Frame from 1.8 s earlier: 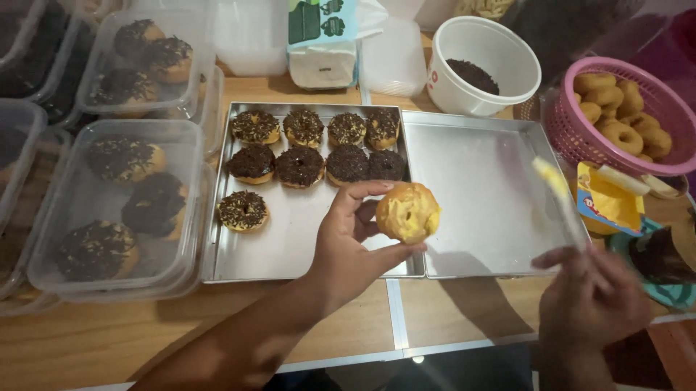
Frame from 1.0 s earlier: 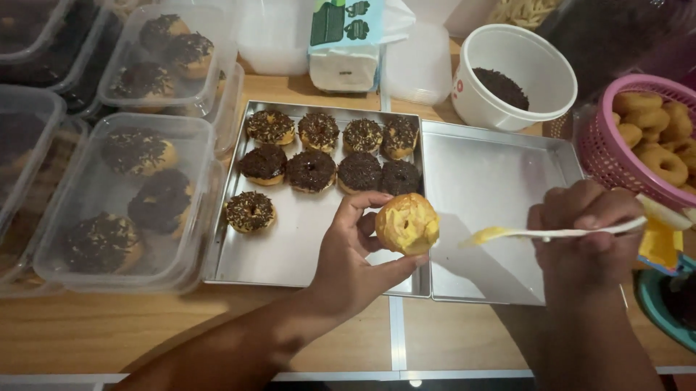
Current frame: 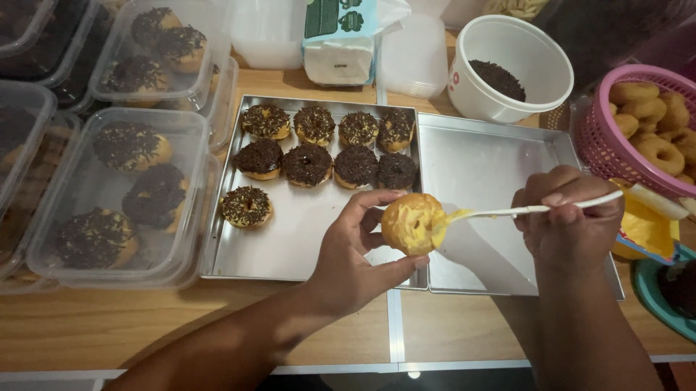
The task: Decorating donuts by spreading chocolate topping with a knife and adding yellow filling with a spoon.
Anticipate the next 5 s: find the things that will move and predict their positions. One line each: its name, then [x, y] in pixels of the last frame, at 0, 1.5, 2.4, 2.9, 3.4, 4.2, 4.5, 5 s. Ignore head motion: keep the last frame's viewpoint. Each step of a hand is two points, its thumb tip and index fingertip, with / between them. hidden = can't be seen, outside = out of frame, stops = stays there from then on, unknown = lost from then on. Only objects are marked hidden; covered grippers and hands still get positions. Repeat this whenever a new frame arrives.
donut with yellow spread: [414, 224] [414, 226] [403, 215] [423, 232] [418, 226] [417, 226] [419, 233] [417, 233]
white plastic spoon: [533, 210] [526, 190] [518, 195] [525, 201] [519, 208] [526, 210] [511, 211] [520, 219]
left hand: [423, 263]/[402, 199] [422, 258]/[403, 206] [416, 245]/[389, 196] [432, 270]/[411, 210] [423, 265]/[404, 204] [424, 262]/[403, 212] [432, 268]/[404, 218] [429, 268]/[406, 215]
right hand: [562, 208]/[549, 204] [557, 177]/[552, 186] [549, 186]/[545, 189] [582, 193]/[545, 195] [573, 199]/[528, 207] [578, 205]/[541, 214] [574, 211]/[523, 208] [571, 197]/[524, 215]

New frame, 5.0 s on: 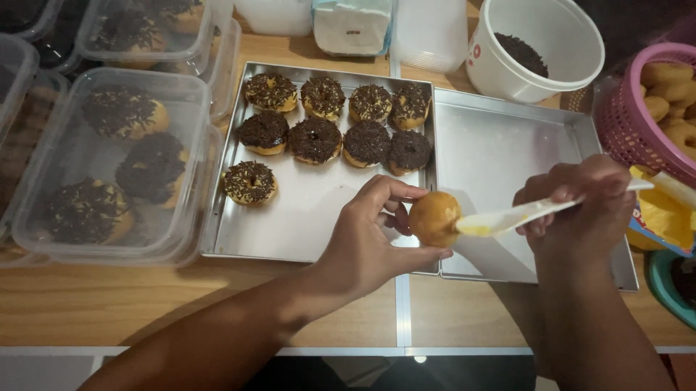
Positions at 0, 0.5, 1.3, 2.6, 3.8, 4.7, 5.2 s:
donut with yellow spread: [435, 218] [437, 214] [430, 204] [426, 194] [437, 208] stops
white plastic spoon: [551, 206] [550, 190] [542, 211] [560, 189] [533, 225] [523, 216] [532, 215]
left hand: [446, 256]/[423, 198] [448, 254]/[419, 197] [438, 244]/[415, 193] [430, 234]/[408, 175] [439, 246]/[425, 187] [431, 242]/[426, 188] [439, 244]/[421, 183]
right hand: [616, 183]/[554, 202] [631, 172]/[566, 190] [595, 192]/[556, 211] [621, 176]/[581, 192] [594, 217]/[547, 224] [569, 209]/[534, 212] [576, 196]/[546, 213]

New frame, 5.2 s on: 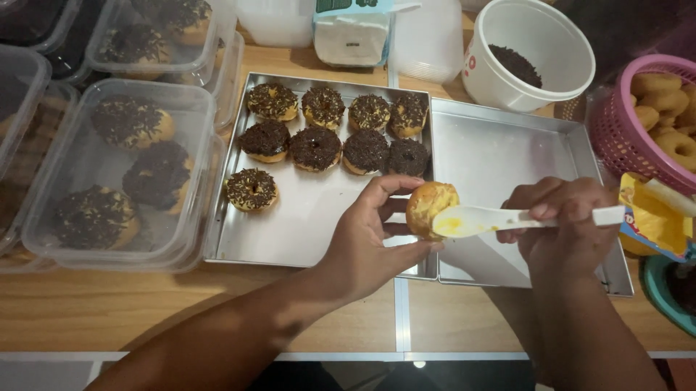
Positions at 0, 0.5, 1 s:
white plastic spoon: [527, 219] [539, 223] [550, 217]
right hand: [569, 202]/[541, 218] [599, 218]/[556, 222] [621, 212]/[570, 215]

